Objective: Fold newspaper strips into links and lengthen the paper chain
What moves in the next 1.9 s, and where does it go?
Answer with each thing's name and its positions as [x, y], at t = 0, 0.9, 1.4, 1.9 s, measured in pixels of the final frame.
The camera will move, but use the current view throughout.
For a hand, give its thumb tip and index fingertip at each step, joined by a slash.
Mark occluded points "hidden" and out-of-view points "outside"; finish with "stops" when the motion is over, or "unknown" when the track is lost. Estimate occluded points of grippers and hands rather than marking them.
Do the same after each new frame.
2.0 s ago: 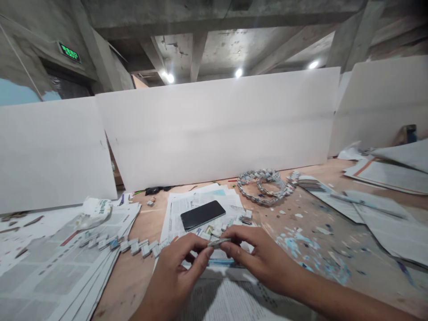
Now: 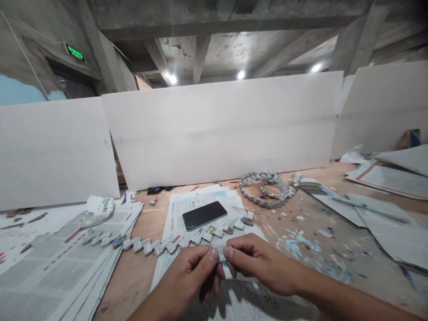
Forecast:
small folded newspaper link: [221, 256] [241, 202] [241, 204] [230, 221]
zigzag newspaper chain: [159, 248] [159, 251] [158, 254] [151, 282]
left hand: [220, 249]/[222, 277] [227, 239]/[227, 235] [233, 242]/[232, 233] [238, 297]/[229, 268]
right hand: [221, 256]/[236, 278] [247, 198]/[252, 211] [245, 200]/[249, 209] [235, 224]/[227, 225]

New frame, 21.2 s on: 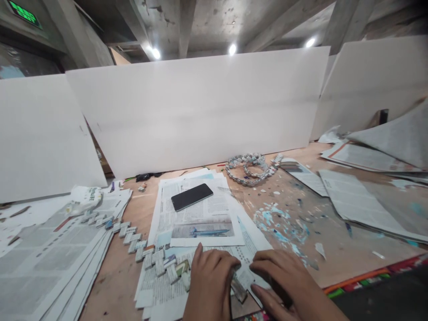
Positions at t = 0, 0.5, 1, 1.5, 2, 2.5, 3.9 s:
small folded newspaper link: [250, 278] [255, 287] [255, 286] [251, 284] [251, 287] [245, 279] [233, 271]
zigzag newspaper chain: [142, 251] [143, 253] [142, 254] [140, 254] [138, 255] [135, 258] [131, 258]
left hand: [230, 275]/[243, 270] [237, 298]/[241, 272] [236, 295]/[241, 275] [233, 295]/[240, 274] [231, 293]/[235, 270] [224, 286]/[230, 263] [225, 284]/[222, 259]
right hand: [258, 286]/[250, 275] [260, 292]/[258, 288] [264, 295]/[264, 295] [262, 291]/[261, 292] [256, 299]/[267, 308] [247, 269]/[253, 292] [250, 290]/[236, 269]

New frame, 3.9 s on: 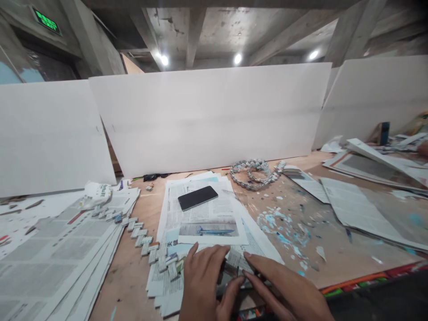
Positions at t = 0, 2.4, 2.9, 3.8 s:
small folded newspaper link: [241, 262] [240, 275] [239, 263] [243, 259]
left hand: [232, 275]/[230, 251] [232, 279]/[233, 267] [236, 262]/[242, 266] [240, 265]/[247, 263]

